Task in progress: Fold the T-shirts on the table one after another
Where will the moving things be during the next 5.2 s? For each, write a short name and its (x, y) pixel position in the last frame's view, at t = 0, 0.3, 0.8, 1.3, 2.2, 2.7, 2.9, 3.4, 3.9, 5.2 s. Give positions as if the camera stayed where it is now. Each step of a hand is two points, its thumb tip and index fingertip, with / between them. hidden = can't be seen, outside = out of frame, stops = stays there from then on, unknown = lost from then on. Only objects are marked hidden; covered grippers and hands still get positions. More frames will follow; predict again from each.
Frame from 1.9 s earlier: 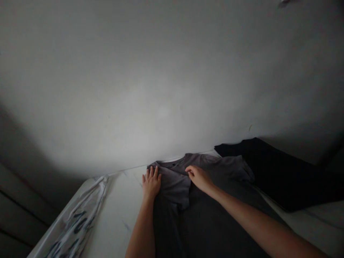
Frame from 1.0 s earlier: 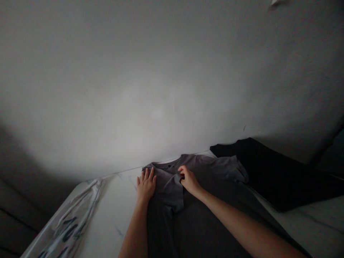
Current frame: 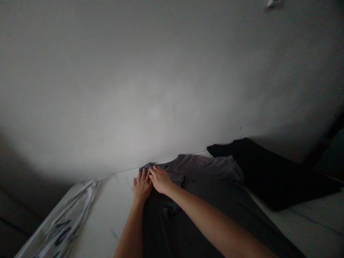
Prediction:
gray T-shirt: (197, 214) (197, 215) (200, 219) (203, 226) (203, 225) (202, 224) (202, 225) (202, 225) (203, 225) outside
left hand: (150, 180)/(150, 170) (150, 180)/(150, 170) (152, 178)/(149, 169) (153, 178)/(153, 169) (154, 178)/(155, 171) (155, 179)/(155, 171) (155, 179)/(155, 171) (155, 178)/(155, 170) (155, 178)/(155, 171) (166, 195)/(164, 181)
right hand: (150, 175)/(150, 170) (150, 182)/(152, 173) (169, 191)/(170, 179) (176, 211)/(179, 207) (170, 214)/(179, 216) unknown

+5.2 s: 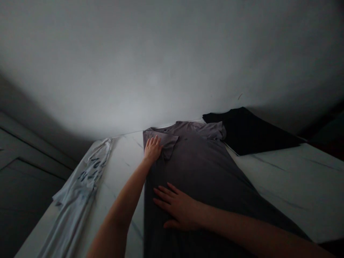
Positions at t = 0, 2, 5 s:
gray T-shirt: (196, 179) (202, 191) (190, 156)
left hand: (162, 146)/(161, 138) outside/(158, 247) unknown
right hand: (162, 230)/(152, 200) outside (225, 160)/(226, 158)

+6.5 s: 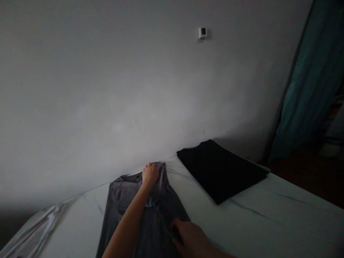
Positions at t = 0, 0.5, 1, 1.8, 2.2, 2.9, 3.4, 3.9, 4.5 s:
gray T-shirt: (145, 221) (146, 215) stops
left hand: (156, 170)/(156, 168) (163, 163)/(161, 164) (160, 164)/(158, 164) (144, 184)/(142, 183) (146, 179)/(145, 179) (134, 192)/(133, 190) (131, 193)/(132, 193) (129, 191)/(130, 192) (125, 190)/(129, 190)

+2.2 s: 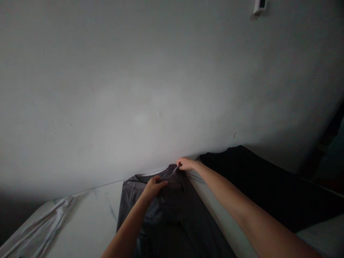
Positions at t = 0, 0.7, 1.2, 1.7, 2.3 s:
left hand: (166, 183)/(163, 182) (150, 195)/(149, 192) (148, 197)/(148, 197) (146, 194)/(146, 194) (141, 192)/(144, 192)
right hand: (181, 168)/(178, 169) (177, 166)/(174, 166) (178, 166)/(175, 167) (179, 184)/(177, 175) (181, 177)/(179, 175)

